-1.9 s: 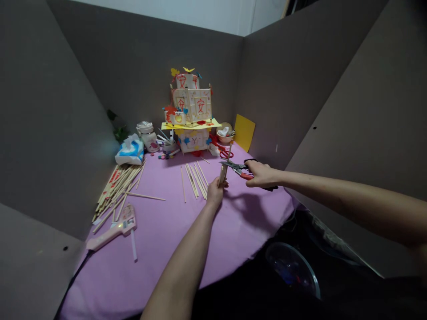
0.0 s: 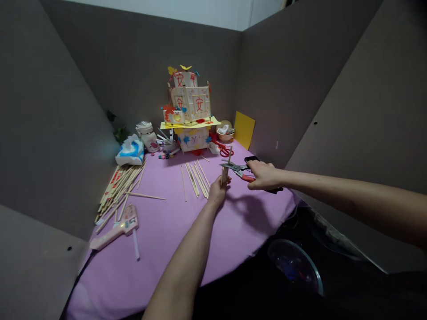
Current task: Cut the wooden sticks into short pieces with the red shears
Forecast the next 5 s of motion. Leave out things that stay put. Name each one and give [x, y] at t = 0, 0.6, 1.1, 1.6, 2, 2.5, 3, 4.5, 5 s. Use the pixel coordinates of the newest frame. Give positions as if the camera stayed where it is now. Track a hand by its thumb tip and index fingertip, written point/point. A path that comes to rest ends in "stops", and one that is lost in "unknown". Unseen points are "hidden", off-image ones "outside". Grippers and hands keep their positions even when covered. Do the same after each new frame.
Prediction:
red-handled shears: [241, 172] [240, 172] [239, 171] [239, 170] [240, 169] [238, 169] [238, 169] [252, 160] [244, 165]
right hand: [248, 185]/[247, 171] [250, 186]/[248, 174] [248, 184]/[246, 173] [248, 183]/[241, 165] [250, 183]/[242, 165] [247, 183]/[241, 165] [247, 183]/[241, 165] [255, 172]/[250, 163] [238, 176]/[237, 164]

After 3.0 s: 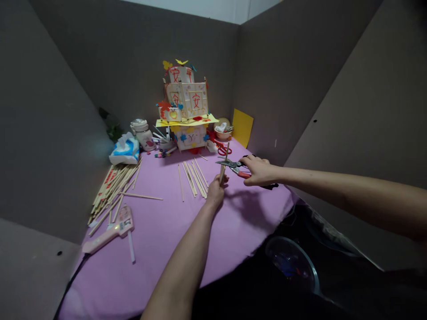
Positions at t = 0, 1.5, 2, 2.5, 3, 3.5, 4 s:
red-handled shears: [237, 168] [251, 158] [242, 164] [240, 162] [240, 169] [236, 169] [237, 169]
right hand: [245, 182]/[239, 164] [254, 171]/[248, 161] [236, 175]/[235, 162] [238, 176]/[236, 164] [250, 181]/[248, 165] [246, 181]/[244, 166] [247, 179]/[245, 164]

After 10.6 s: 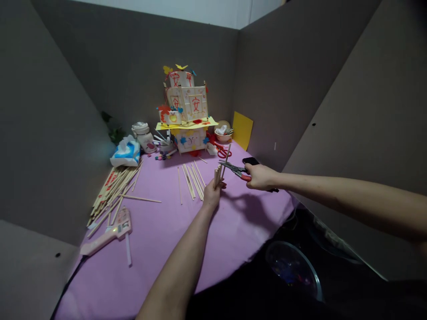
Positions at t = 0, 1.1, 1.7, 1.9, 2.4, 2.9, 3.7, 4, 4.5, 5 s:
red-handled shears: [239, 172] [238, 172] [237, 172] [241, 174] [244, 171] [226, 175] stops
bundle of wooden sticks: [218, 176] [217, 177] [215, 177] [217, 177] [213, 175] [214, 179] [218, 175] [204, 178] [206, 188] [207, 186]
left hand: [223, 183]/[224, 179] [224, 182]/[224, 180] [224, 183]/[223, 181] [224, 183]/[223, 181] [221, 182]/[220, 180] [221, 182]/[222, 180] [205, 186]/[210, 188] [211, 187]/[211, 188] [221, 194]/[219, 193] [221, 194]/[219, 190]
right hand: [249, 184]/[247, 175] [246, 185]/[247, 175] [250, 184]/[248, 175] [253, 188]/[250, 179] [245, 183]/[247, 177] [227, 168]/[229, 161] [234, 161]/[234, 162] [240, 154]/[237, 160] [281, 254]/[280, 257] unknown

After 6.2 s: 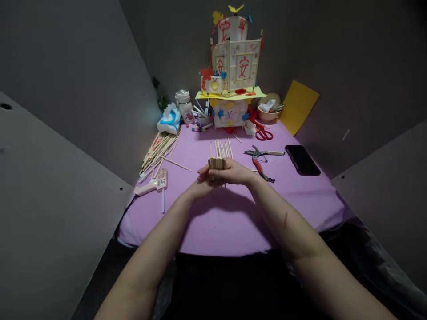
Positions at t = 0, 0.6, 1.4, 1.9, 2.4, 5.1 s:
left hand: [228, 183]/[229, 178] [225, 180]/[226, 171] [230, 180]/[232, 171] [232, 177]/[232, 168] unknown
right hand: [210, 176]/[202, 178] [209, 175]/[203, 176] [213, 168]/[208, 172] [218, 166]/[213, 170] [217, 166]/[212, 170] [215, 169]/[206, 165]

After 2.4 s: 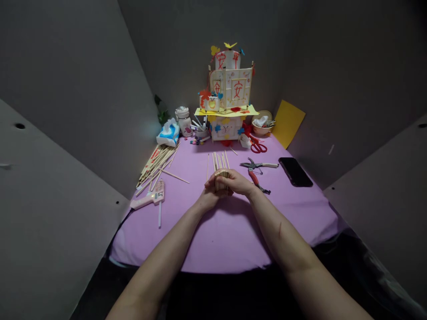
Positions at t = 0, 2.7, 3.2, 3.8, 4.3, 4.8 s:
right hand: [216, 180]/[210, 183] [214, 182]/[204, 178] [212, 183]/[208, 191] [223, 185]/[210, 172] [220, 178]/[215, 178] [220, 178]/[215, 179]

